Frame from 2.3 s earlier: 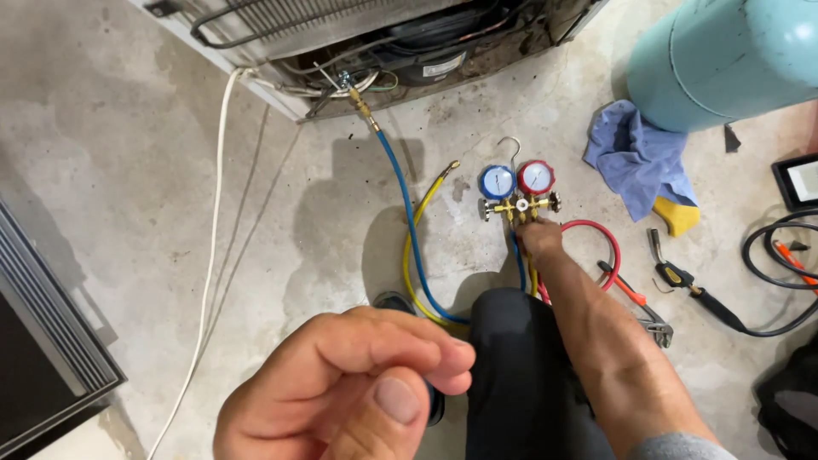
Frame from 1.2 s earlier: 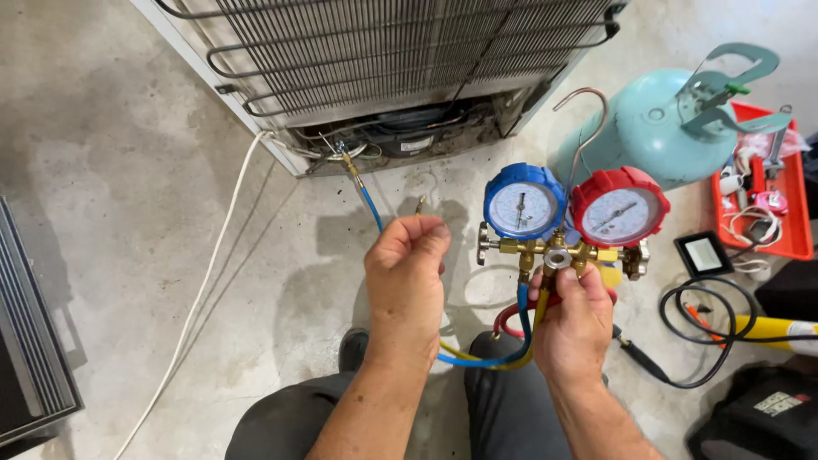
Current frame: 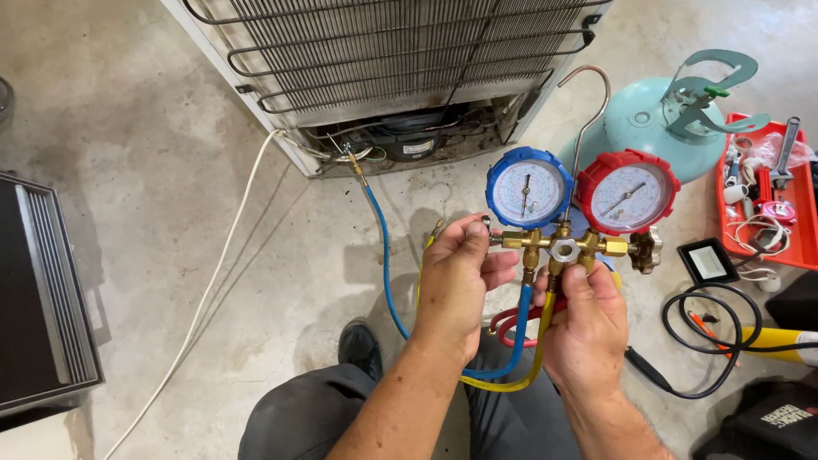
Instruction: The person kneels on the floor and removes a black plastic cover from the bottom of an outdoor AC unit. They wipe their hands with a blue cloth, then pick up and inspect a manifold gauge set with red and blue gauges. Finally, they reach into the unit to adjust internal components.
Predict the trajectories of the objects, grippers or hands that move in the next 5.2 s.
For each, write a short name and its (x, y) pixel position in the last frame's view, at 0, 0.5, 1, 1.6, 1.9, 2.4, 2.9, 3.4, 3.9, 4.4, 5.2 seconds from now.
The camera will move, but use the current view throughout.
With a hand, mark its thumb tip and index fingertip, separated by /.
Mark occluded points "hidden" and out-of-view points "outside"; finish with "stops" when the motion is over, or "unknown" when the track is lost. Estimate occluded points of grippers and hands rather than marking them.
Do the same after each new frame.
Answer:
manifold gauge set with red and blue gauges and hoses: (566, 238) (567, 236) (565, 234) (569, 230) (567, 230) (571, 233) (570, 233) (568, 231) (563, 227) (563, 229) (518, 223)
left hand: (477, 222)/(488, 214) (479, 223)/(490, 215) (477, 221)/(488, 214) (479, 219)/(487, 210) (479, 218)/(487, 209) (488, 220)/(493, 213) (487, 221)/(493, 212) (484, 220)/(489, 211) (479, 217)/(487, 209) (481, 217)/(489, 208) (562, 322)/(556, 298)
right hand: (576, 267)/(564, 277) (577, 266)/(565, 276) (574, 262)/(566, 272) (577, 260)/(565, 265) (578, 259)/(566, 266) (580, 258)/(567, 269) (580, 259)/(567, 268) (580, 257)/(567, 266) (577, 255)/(562, 262) (575, 257)/(561, 264) (523, 235)/(512, 244)

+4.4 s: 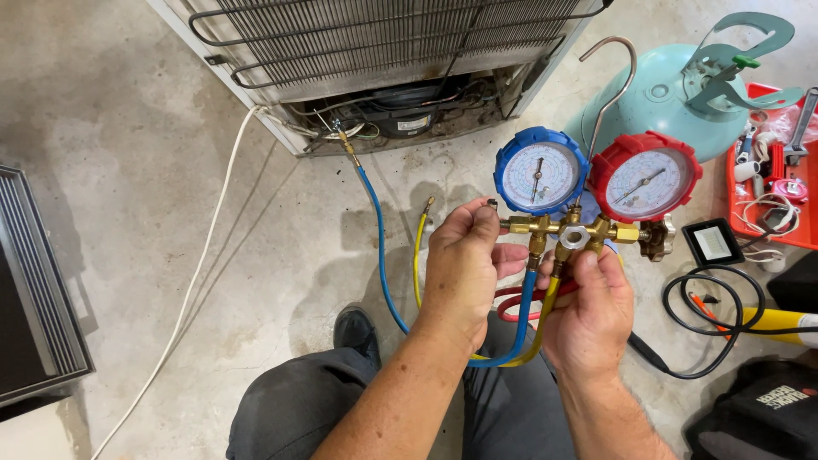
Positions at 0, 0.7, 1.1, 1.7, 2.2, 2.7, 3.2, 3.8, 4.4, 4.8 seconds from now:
manifold gauge set with red and blue gauges and hoses: (576, 224) (520, 205) (505, 213) stops
left hand: (486, 210)/(494, 197) (579, 338)/(568, 302) (518, 294)/(528, 295) (542, 235)/(534, 217) (486, 122)/(494, 101) (477, 135)/(479, 117) (477, 117)/(469, 115) (476, 120)/(466, 124) (473, 123)/(464, 126) (468, 122)/(465, 127)
right hand: (589, 254)/(572, 261) (526, 218)/(513, 228) (513, 223)/(502, 231) (525, 267)/(525, 269) (564, 272)/(598, 239) (550, 304)/(588, 248) (551, 315)/(589, 253) (553, 315)/(592, 251) stops

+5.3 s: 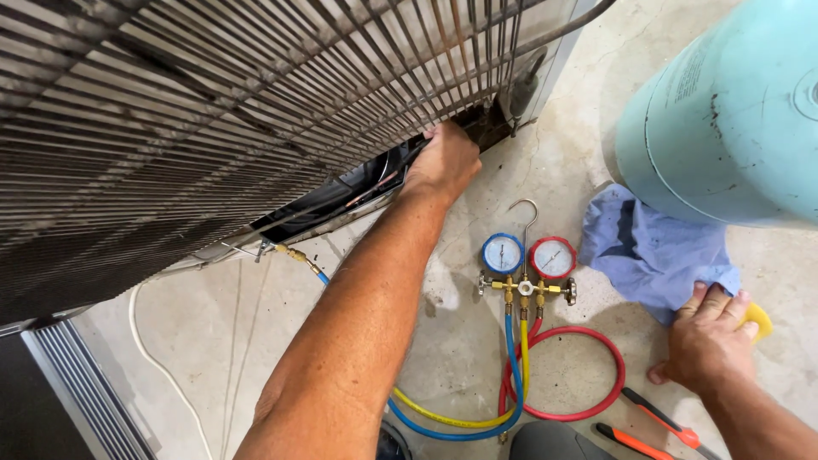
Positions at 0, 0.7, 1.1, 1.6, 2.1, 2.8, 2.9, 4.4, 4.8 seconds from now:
left hand: (448, 160)/(441, 165) (462, 167)/(459, 164) (458, 164)/(455, 164) (459, 164)/(457, 163) (451, 164)/(449, 168) (475, 212)/(470, 168) (470, 211)/(447, 163) (492, 182)/(435, 147) (496, 182)/(435, 145)

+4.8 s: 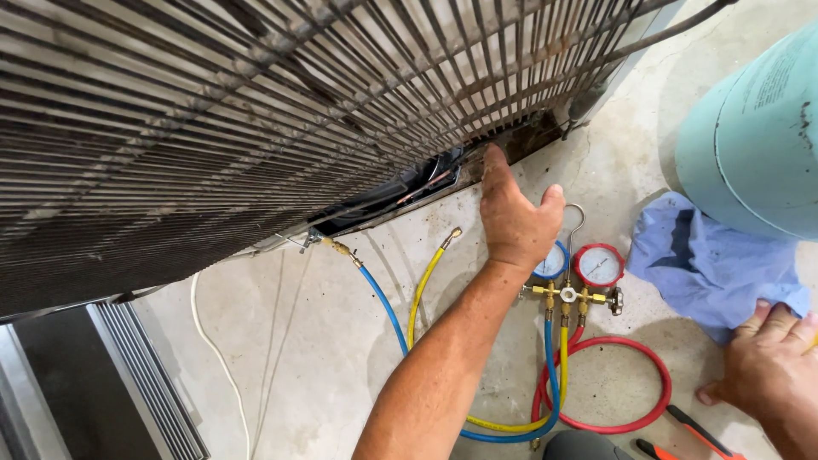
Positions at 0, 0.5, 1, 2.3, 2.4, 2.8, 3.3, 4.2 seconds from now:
left hand: (554, 188)/(492, 149) (554, 190)/(495, 150) (553, 191)/(493, 150) (545, 215)/(498, 166) (544, 218)/(505, 169) (548, 199)/(532, 146) (534, 196)/(524, 132) (568, 190)/(537, 151)

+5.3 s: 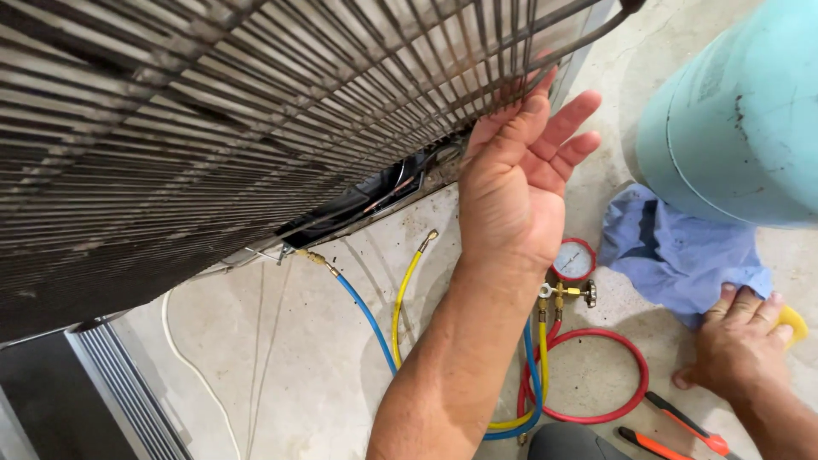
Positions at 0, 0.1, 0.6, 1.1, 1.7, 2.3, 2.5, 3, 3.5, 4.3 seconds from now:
left hand: (542, 102)/(536, 84) (542, 102)/(539, 80) (580, 182)/(566, 149) (301, 297)/(265, 261) (300, 284)/(256, 245) (306, 278)/(256, 240) stops
right hand: (672, 387)/(733, 283) (673, 389)/(736, 283) (680, 386)/(740, 284) (710, 359)/(773, 398) (704, 373)/(770, 270) (708, 375)/(764, 270) (709, 374)/(764, 270) (708, 375)/(767, 271) stops

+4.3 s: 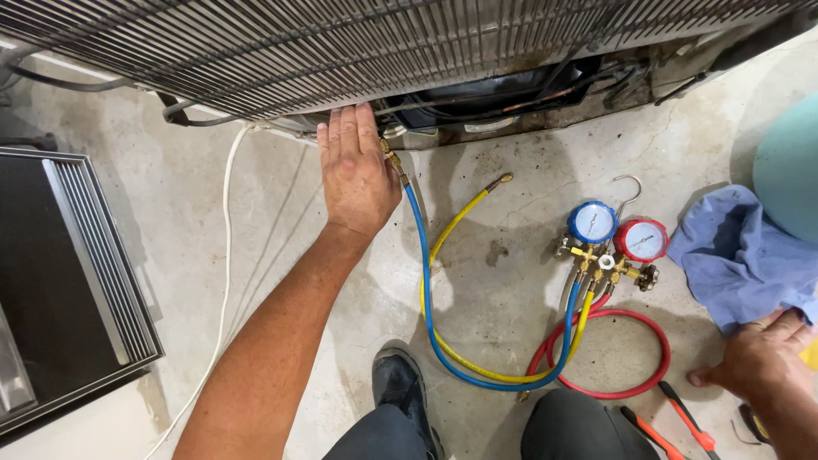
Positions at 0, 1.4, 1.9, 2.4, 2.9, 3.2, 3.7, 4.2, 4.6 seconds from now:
left hand: (386, 164)/(361, 104) (385, 165)/(362, 106) (380, 165)/(361, 106) (381, 165)/(361, 106) (382, 165)/(361, 105) (383, 166)/(360, 106) (391, 166)/(375, 106) (393, 166)/(375, 104) (432, 160)/(450, 108)

